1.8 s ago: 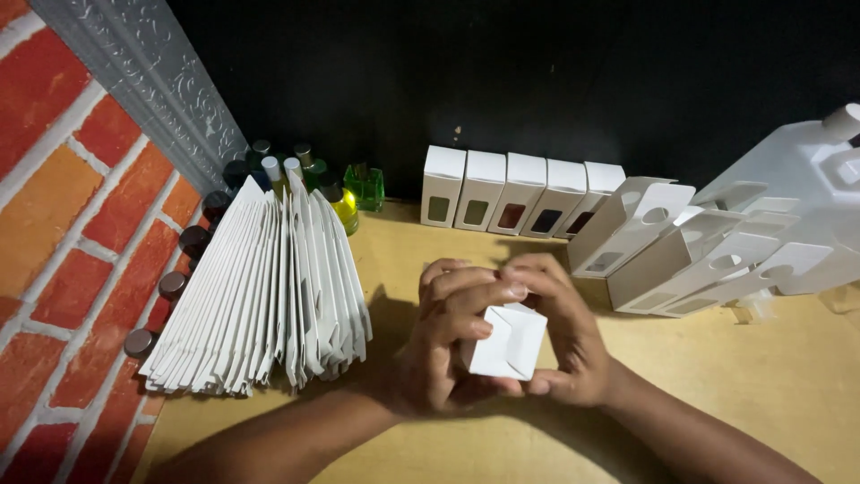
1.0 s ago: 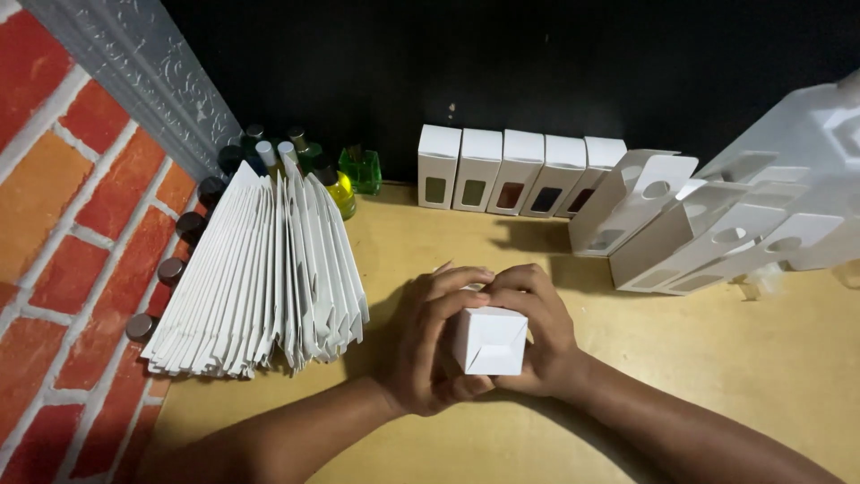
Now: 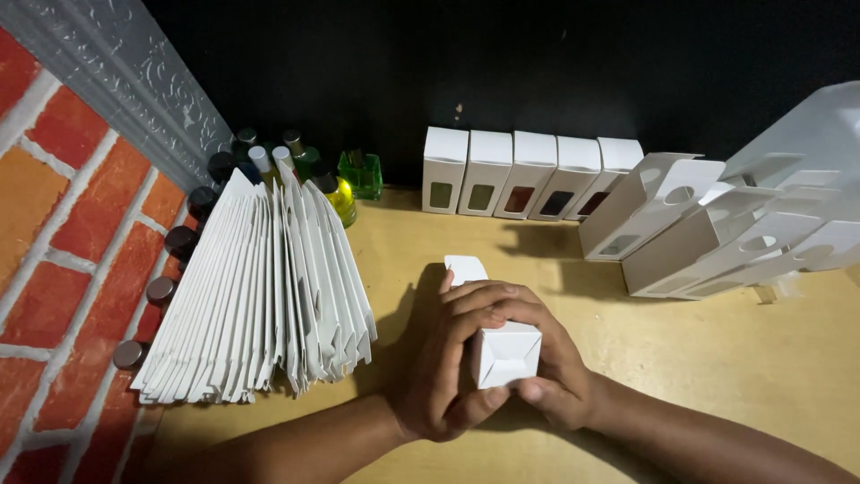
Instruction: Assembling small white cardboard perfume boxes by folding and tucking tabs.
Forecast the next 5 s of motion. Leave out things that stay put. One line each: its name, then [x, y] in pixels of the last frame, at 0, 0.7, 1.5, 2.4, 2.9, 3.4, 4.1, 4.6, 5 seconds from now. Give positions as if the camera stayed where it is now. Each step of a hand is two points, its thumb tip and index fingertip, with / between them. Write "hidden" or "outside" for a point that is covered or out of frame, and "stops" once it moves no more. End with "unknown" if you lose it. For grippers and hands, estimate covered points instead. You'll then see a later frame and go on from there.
left hand: [499, 390]/[505, 325] [500, 394]/[508, 332] [505, 399]/[511, 330] [508, 392]/[512, 318] [509, 401]/[511, 326] [507, 404]/[507, 319] [486, 399]/[498, 388] [489, 390]/[485, 358] [491, 384]/[489, 364]
right hand: [526, 385]/[491, 316] [519, 365]/[491, 325] [519, 379]/[492, 327] [535, 346]/[494, 320] [517, 375]/[490, 324] [530, 385]/[491, 320] [518, 406]/[529, 374] [519, 397]/[528, 358] [522, 392]/[519, 367]

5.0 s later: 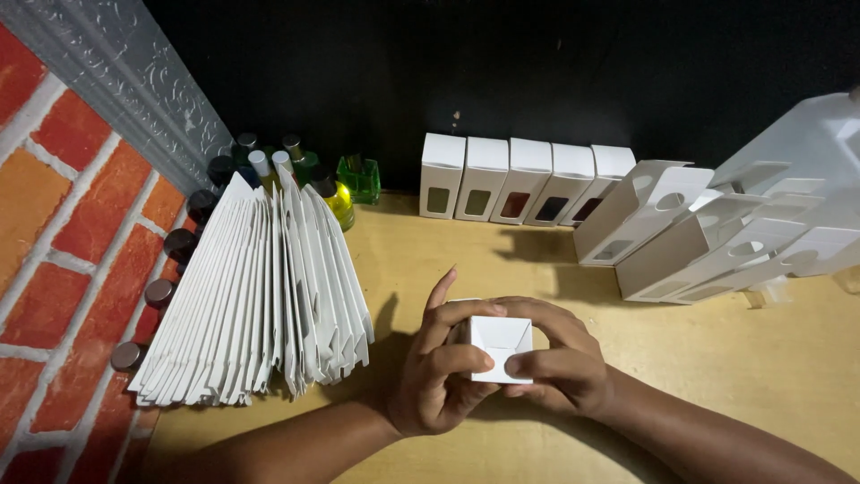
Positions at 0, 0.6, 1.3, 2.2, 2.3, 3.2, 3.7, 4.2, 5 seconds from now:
white cardboard perfume box: [499, 348] [499, 340] [500, 348] [499, 336] [502, 334] [530, 347] [503, 328] [500, 321] [503, 320]
left hand: [489, 383]/[487, 363] [489, 377]/[480, 337] [490, 386]/[486, 356] [489, 374]/[494, 345] [494, 384]/[498, 332] [520, 389]/[521, 328] [481, 358]/[476, 289] [496, 349]/[487, 303] [498, 345]/[498, 303]
right hand: [519, 391]/[516, 367] [514, 386]/[528, 335] [513, 390]/[507, 345] [518, 376]/[517, 325] [529, 366]/[527, 318] [529, 268]/[497, 272] [548, 307]/[525, 270] [527, 363]/[514, 312] [530, 332]/[562, 297]

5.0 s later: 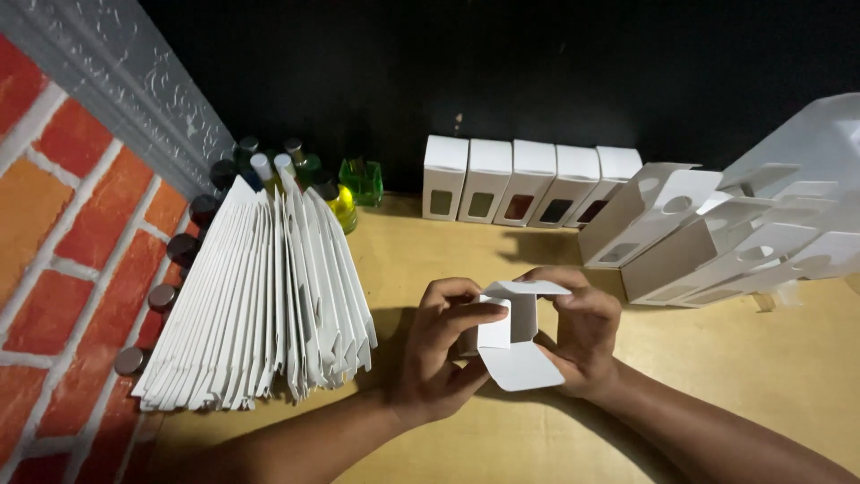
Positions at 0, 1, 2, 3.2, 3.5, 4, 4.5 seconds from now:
white cardboard perfume box: [505, 328] [511, 342] [517, 350] [517, 342] [514, 335] [512, 315] [495, 296]
left hand: [500, 354]/[500, 311] [503, 369]/[506, 339] [514, 377]/[514, 345] [526, 382]/[504, 339] [519, 376]/[489, 327] [519, 359]/[489, 278] [502, 352]/[464, 279]
right hand: [532, 341]/[565, 305] [539, 367]/[525, 327] [553, 382]/[514, 330] [545, 359]/[543, 317] [527, 393]/[565, 279] [520, 340]/[530, 269] [490, 336]/[499, 276]

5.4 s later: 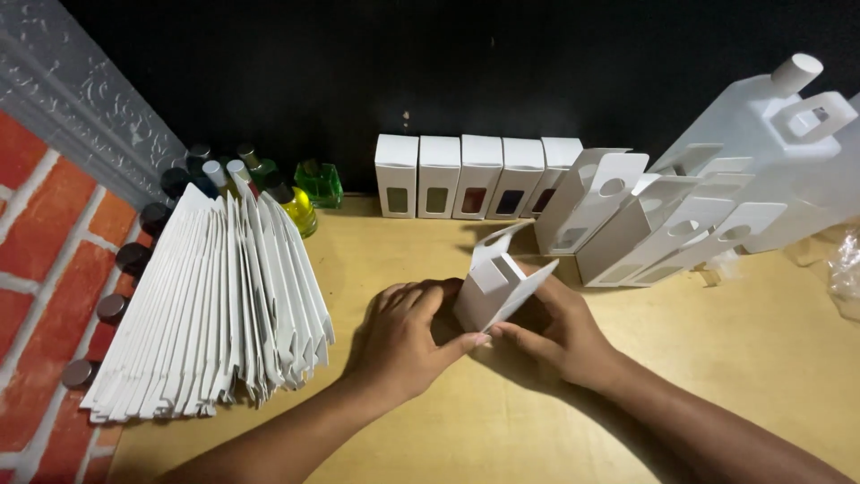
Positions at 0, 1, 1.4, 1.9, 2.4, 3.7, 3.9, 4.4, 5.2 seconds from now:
white cardboard perfume box: [492, 288] [500, 317] [480, 315] [484, 313] [479, 297] [587, 246] [586, 246] [589, 249] [585, 243]
left hand: [483, 341]/[454, 294] [490, 367]/[473, 287] [489, 361]/[457, 281] [479, 346]/[463, 303] [470, 339]/[445, 280] [560, 288]/[542, 227] [560, 285]/[535, 227] [560, 291]/[541, 223] [564, 291]/[534, 218]
right hand: [499, 328]/[498, 271] [520, 337]/[502, 309] [503, 351]/[509, 287] [499, 344]/[492, 308] [538, 346]/[558, 325] [506, 445]/[543, 421] [505, 440]/[541, 417] [506, 433]/[539, 413] [504, 432]/[543, 409]

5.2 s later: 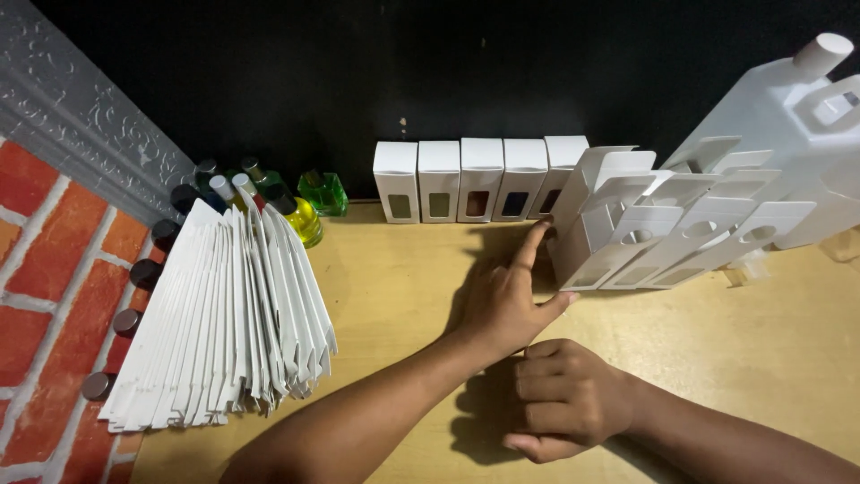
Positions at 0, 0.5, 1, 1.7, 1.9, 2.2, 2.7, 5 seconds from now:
white cardboard perfume box blank: hidden hidden hidden hidden hidden hidden [314, 288] [278, 286]
left hand: [573, 295]/[542, 219] [564, 286]/[541, 220] [531, 409]/[502, 405] [530, 423]/[519, 423] [522, 422]/[519, 435] [533, 419]/[524, 421] [534, 432]/[520, 434] [535, 460]/[547, 435]
right hand: [507, 443]/[550, 419] [511, 439]/[556, 416] [521, 439]/[530, 426] [317, 311]/[328, 330] [324, 313]/[329, 328] [323, 314]/[336, 336] [339, 310]/[345, 334] [276, 418]/[305, 320]

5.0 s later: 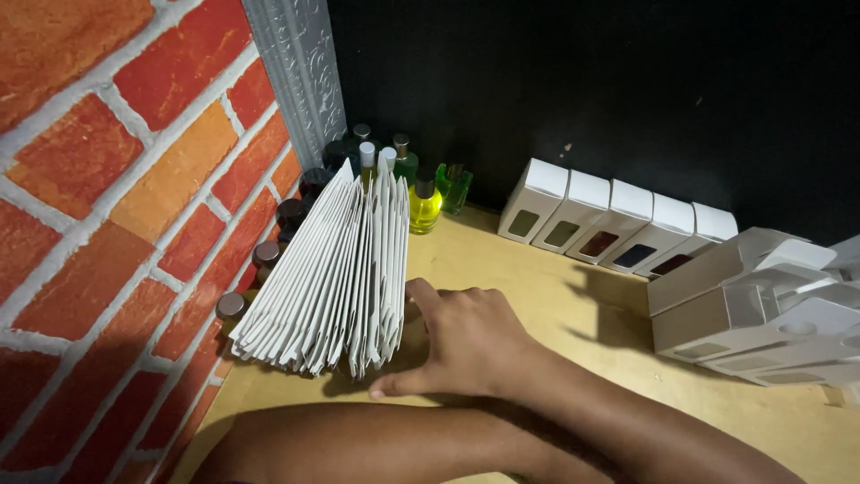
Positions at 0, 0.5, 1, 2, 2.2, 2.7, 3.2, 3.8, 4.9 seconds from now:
white cardboard perfume box blank: [404, 266] [400, 272] [412, 280] [579, 333] [669, 367] [663, 358] [689, 422] [649, 378] [650, 415]
right hand: [379, 395]/[413, 306] [380, 357]/[416, 318] [409, 370]/[431, 345] [645, 341]/[645, 293] [750, 378]/[769, 393] [772, 355]/[776, 361] [729, 380]/[698, 355] [694, 438]/[693, 329] [684, 483]/[688, 403]

